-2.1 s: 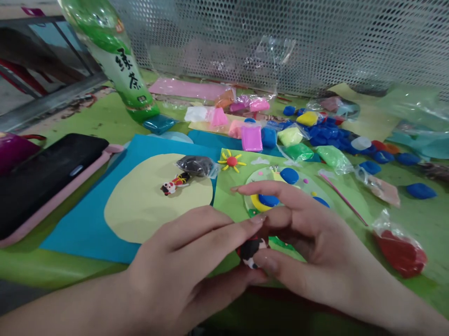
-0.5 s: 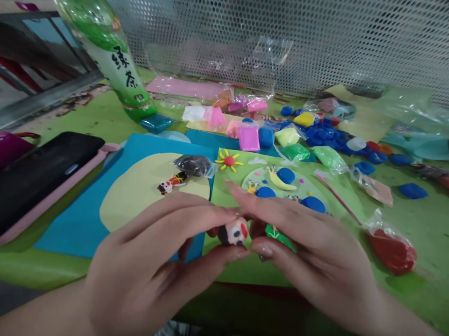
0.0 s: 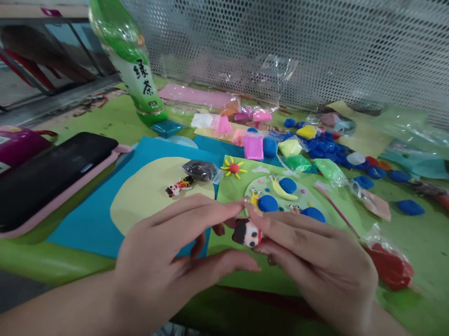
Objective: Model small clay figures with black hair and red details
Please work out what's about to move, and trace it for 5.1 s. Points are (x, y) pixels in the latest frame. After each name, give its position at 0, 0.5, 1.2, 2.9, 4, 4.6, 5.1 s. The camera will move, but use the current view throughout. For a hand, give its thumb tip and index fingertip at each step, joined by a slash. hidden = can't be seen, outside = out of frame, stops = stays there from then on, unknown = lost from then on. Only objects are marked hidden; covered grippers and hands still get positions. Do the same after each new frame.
clay doll head with black hair and red details: (248, 233) (244, 229) (250, 239) (262, 248) (245, 241) (234, 238) (232, 246)
left hand: (261, 246)/(239, 215) (227, 241)/(237, 217) (254, 247)/(251, 229) unknown
right hand: (259, 240)/(245, 216) (246, 255)/(246, 219) (248, 235)/(249, 211) (267, 249)/(258, 223) (248, 228)/(244, 225) (237, 227)/(233, 220) (234, 240)/(235, 230)

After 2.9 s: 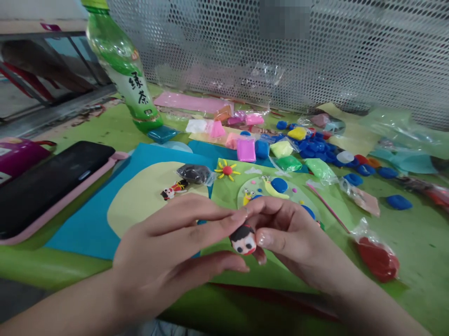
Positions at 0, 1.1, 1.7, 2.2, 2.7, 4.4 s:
clay doll head with black hair and red details: (243, 241) (230, 237) (222, 235) (221, 243) stops
right hand: (248, 242)/(242, 219) (233, 224)/(231, 223) (226, 224)/(222, 218) (223, 237)/(223, 227) (219, 235)/(221, 228) (220, 232)/(220, 229)

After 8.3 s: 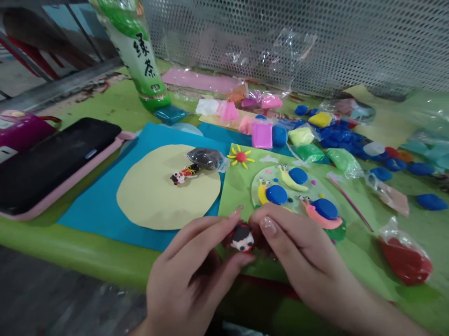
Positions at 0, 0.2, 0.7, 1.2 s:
clay doll head with black hair and red details: (241, 239) (237, 238) (220, 231) (220, 231)
left hand: (238, 244)/(239, 218) (231, 239)/(230, 208) (222, 240)/(221, 218) (239, 250)/(229, 211)
right hand: (257, 215)/(260, 250) (257, 212)/(258, 249) (253, 210)/(243, 219) (260, 213)/(235, 192)

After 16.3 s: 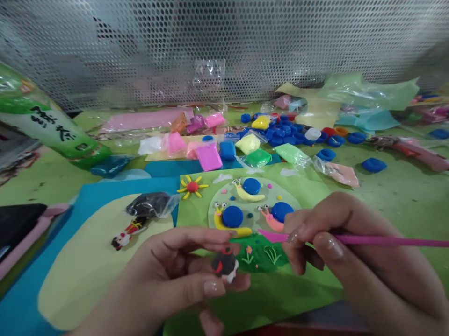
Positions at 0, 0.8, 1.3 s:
clay doll head with black hair and red details: (226, 265) (223, 281) (221, 261)
pink plastic sculpting tool: (354, 240) (323, 293) hidden
left hand: (231, 288)/(227, 244) (226, 300)/(223, 244) (227, 281)/(227, 246)
right hand: (309, 245)/(306, 252) (305, 310)/(289, 314) unknown

